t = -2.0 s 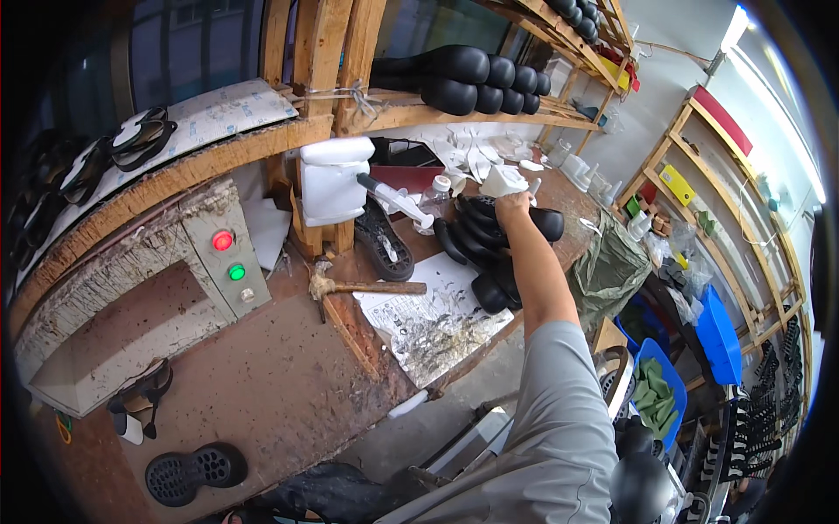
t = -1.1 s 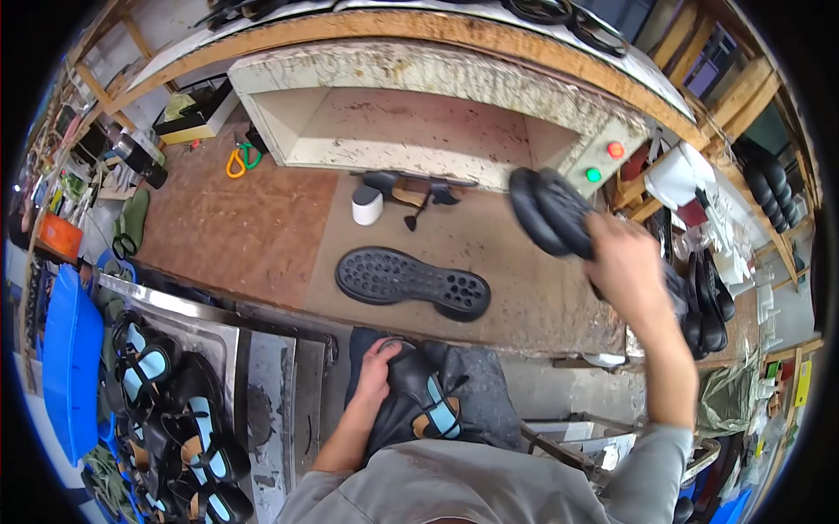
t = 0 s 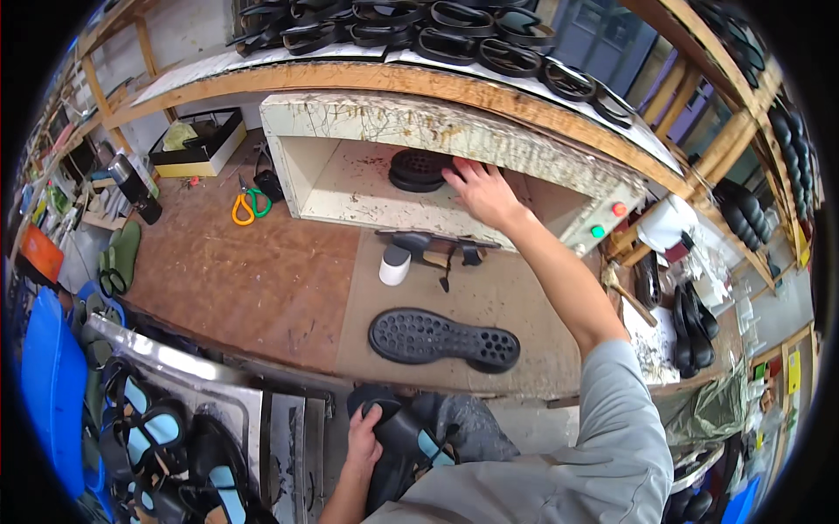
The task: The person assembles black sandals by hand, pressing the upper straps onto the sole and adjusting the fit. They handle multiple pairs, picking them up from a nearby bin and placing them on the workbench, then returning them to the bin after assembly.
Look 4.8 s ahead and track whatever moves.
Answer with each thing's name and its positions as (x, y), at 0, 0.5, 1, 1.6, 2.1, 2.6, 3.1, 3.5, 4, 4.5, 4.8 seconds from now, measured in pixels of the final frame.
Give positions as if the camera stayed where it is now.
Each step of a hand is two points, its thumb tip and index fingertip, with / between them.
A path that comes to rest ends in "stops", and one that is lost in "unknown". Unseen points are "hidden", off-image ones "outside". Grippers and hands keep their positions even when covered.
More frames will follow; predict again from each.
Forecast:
black platform sole: (430, 170) (468, 197) (468, 197) hidden hidden hidden hidden hidden hidden hidden hidden
black platform sole: (443, 341) (443, 341) (463, 349) (454, 394) (457, 411) (459, 417) (459, 426) (456, 434) (453, 436) (449, 436) (459, 443)
black sandal upper with blue insole: (409, 436) (477, 435) (540, 436) (484, 444) (489, 431) (490, 431) (492, 436) (494, 441) (493, 445) stops
left hand: (373, 407)/(377, 398) (391, 353)/(384, 337) (415, 328)/(395, 301) (453, 404)/(446, 374) (471, 415)/(458, 377) (470, 414)/(459, 380) (476, 413)/(463, 383) (479, 415)/(466, 389) (481, 416)/(481, 389) (480, 418)/(481, 395) (481, 424)/(488, 404)
right hand: (454, 193)/(449, 171) (495, 442)/(467, 429) (566, 419)/(528, 414) (502, 443)/(490, 434) (502, 441)/(494, 432) (503, 444)/(494, 433) (500, 452)/(495, 437) (497, 459)/(491, 441) (507, 457)/(490, 442) (502, 460)/(489, 447) (503, 460)/(491, 450)

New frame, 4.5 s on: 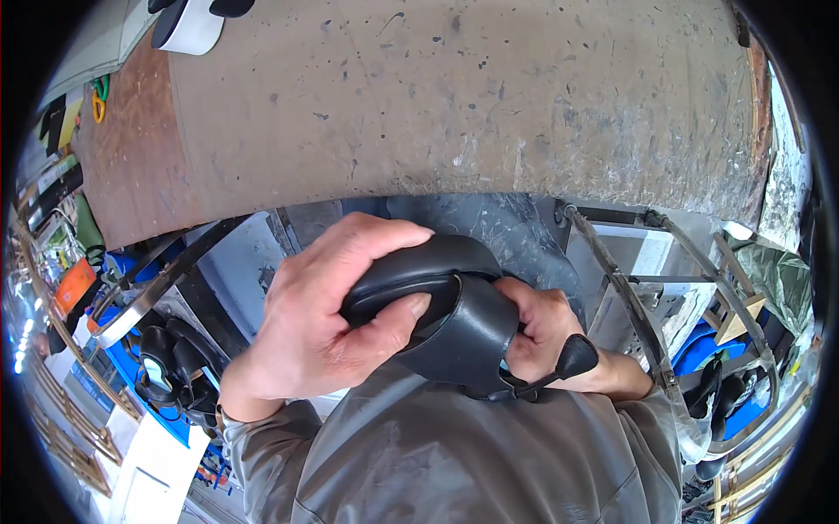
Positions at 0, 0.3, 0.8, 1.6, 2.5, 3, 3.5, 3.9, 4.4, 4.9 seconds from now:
black platform sole: (422, 262) (438, 280) (421, 283) (410, 322) (395, 390) (369, 371) (367, 396) (370, 396) (376, 389) (387, 381)
black sandal upper with blue insole: (459, 334) (460, 345) (484, 358) (443, 403) (458, 432) (433, 401) (426, 419) (426, 418) (434, 415) (431, 430)
left hand: (422, 297)/(421, 239) (418, 316)/(439, 268) (437, 413)/(380, 315) (379, 406)/(326, 370) (308, 424)/(322, 359) (297, 374)/(360, 299) (311, 435)/(361, 320) (321, 441)/(369, 317) (386, 463)/(362, 317) (430, 429)/(337, 370)
right hand: (505, 329)/(486, 298) (502, 335)/(484, 312) (496, 334)/(495, 295) (469, 366)/(473, 331) (568, 481)/(552, 445) (425, 413)/(427, 369) (429, 418)/(425, 401) (435, 421)/(426, 395) (440, 421)/(437, 389) (461, 439)/(480, 399)

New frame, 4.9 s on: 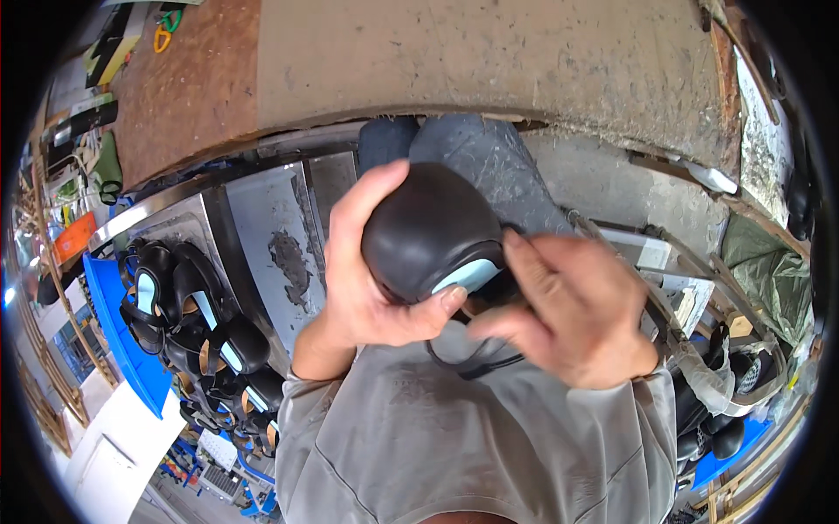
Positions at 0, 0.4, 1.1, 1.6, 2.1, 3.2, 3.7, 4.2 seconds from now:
black platform sole: (426, 229) (450, 268) (394, 278) (375, 282) (413, 192) (416, 325) (406, 336) (418, 359)
black sandal upper with blue insole: (469, 282) (486, 373) (430, 386) (385, 369) (429, 321) (454, 403) (441, 404) (453, 428)
left hand: (463, 299)/(396, 163) (425, 348)/(455, 157) (384, 347)/(380, 201) (395, 358)/(341, 266) (410, 267)/(383, 148) (445, 405)/(436, 332) (429, 394)/(410, 350) (439, 411)/(415, 381)
right hand: (492, 329)/(524, 223) (518, 342)/(507, 182) (438, 338)/(413, 207) (424, 311)/(351, 209) (415, 283)/(404, 123) (456, 366)/(377, 204) (434, 375)/(370, 225) (465, 412)/(362, 260)

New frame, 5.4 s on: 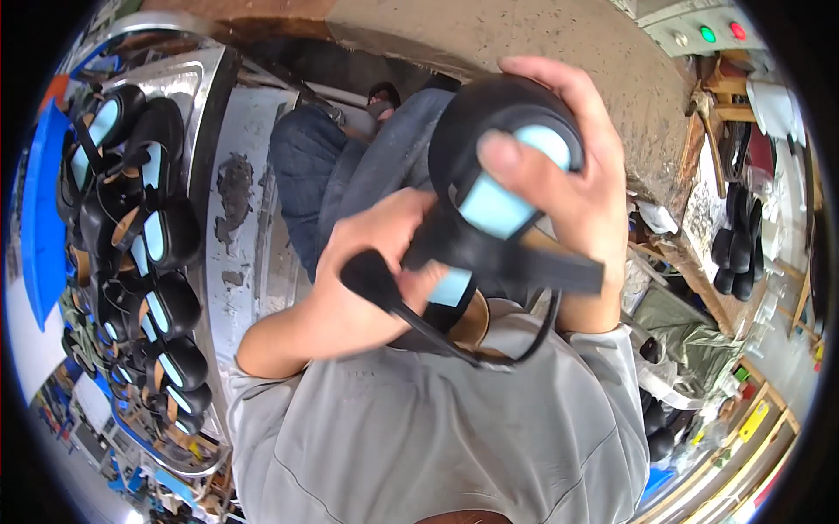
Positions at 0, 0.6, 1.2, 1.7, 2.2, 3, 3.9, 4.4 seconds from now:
black platform sole: (452, 170) (454, 193) (467, 183) (485, 167) (542, 151) (472, 173) (420, 204) (454, 237)
black sandal upper with blue insole: (478, 249) (372, 237) (373, 233) (388, 238) (436, 214) (514, 274) (353, 206) (391, 254)
left hand: (449, 265)/(451, 229) (406, 262)/(419, 202) (404, 274)/(411, 216) (412, 280)/(420, 210) (470, 256)/(470, 207) (468, 239)/(505, 178) (274, 100)/(293, 47) (404, 280)/(328, 65)
right hand: (497, 147)/(515, 65) (458, 242)/(429, 250) (431, 269)/(452, 277) (447, 331)/(441, 266) (528, 167)/(442, 85) (504, 230)/(523, 110) (526, 279)/(522, 223) (451, 278)/(449, 262)

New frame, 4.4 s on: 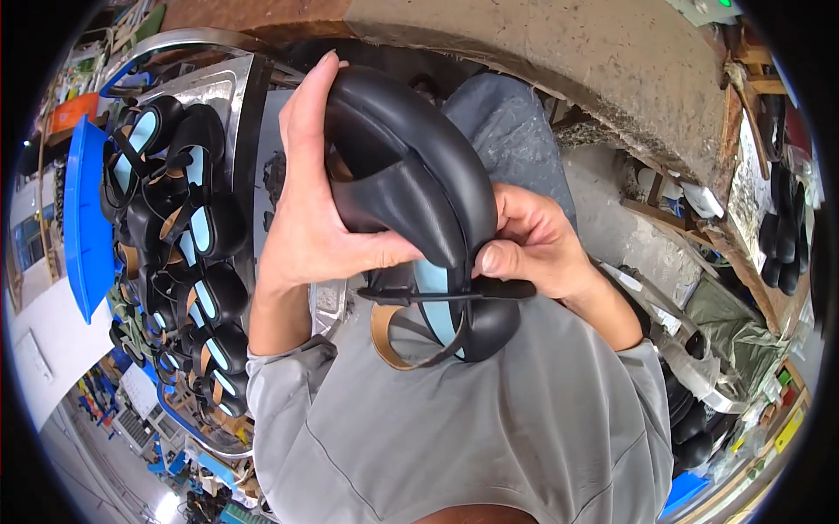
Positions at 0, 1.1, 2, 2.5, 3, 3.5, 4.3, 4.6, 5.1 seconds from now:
black platform sole: (475, 216) (494, 100) (375, 196) (362, 181) (391, 218) (438, 236) (504, 161) (483, 169) (520, 178)
black sandal upper with blue insole: (413, 236) (480, 177) (430, 295) (438, 278) (457, 261) (497, 227) (426, 177) (389, 171) (407, 196)
left hand: (430, 262)/(334, 65) (505, 245)/(425, 23) (321, 204)/(479, 137) (314, 155)/(447, 107) (323, 110)/(452, 66) (429, 185)/(514, 162) (432, 237)/(477, 200) (376, 208)/(444, 171) (365, 197)/(447, 169)
right hand: (474, 258)/(474, 243) (504, 126)/(490, 92) (423, 222)/(368, 125) (402, 211)/(353, 125) (429, 189)/(381, 74) (481, 172)/(446, 44) (500, 87)/(477, 33) (463, 241)/(416, 167) (490, 269)/(424, 181)

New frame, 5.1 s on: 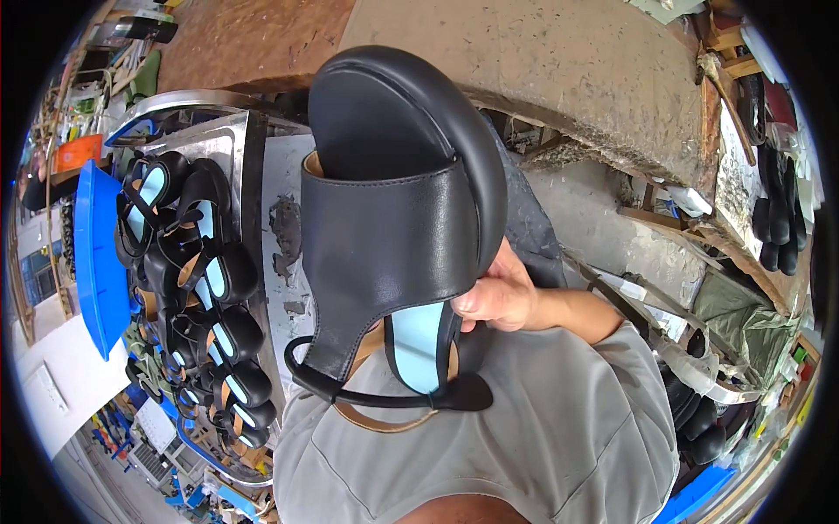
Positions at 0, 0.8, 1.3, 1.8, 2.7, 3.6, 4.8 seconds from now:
black platform sole: (488, 223) (392, 249) (401, 239) (337, 225) (308, 155) hidden hidden
black sandal upper with blue insole: (393, 249) (326, 175) (334, 167) (293, 185) (346, 215) hidden hidden
left hand: (358, 252)/(427, 219) (287, 160)/(367, 127) (301, 159)/(366, 117) (349, 186)/(377, 129) (224, 230)/(221, 174) (182, 422)/(182, 408) (388, 168)/(368, 126)
right hand: (462, 306)/(407, 233) (425, 328)/(445, 159) (398, 280)/(452, 127) (414, 260)/(434, 129) (490, 205)/(483, 117) (347, 233)/(317, 197) (522, 56)/(525, 53)

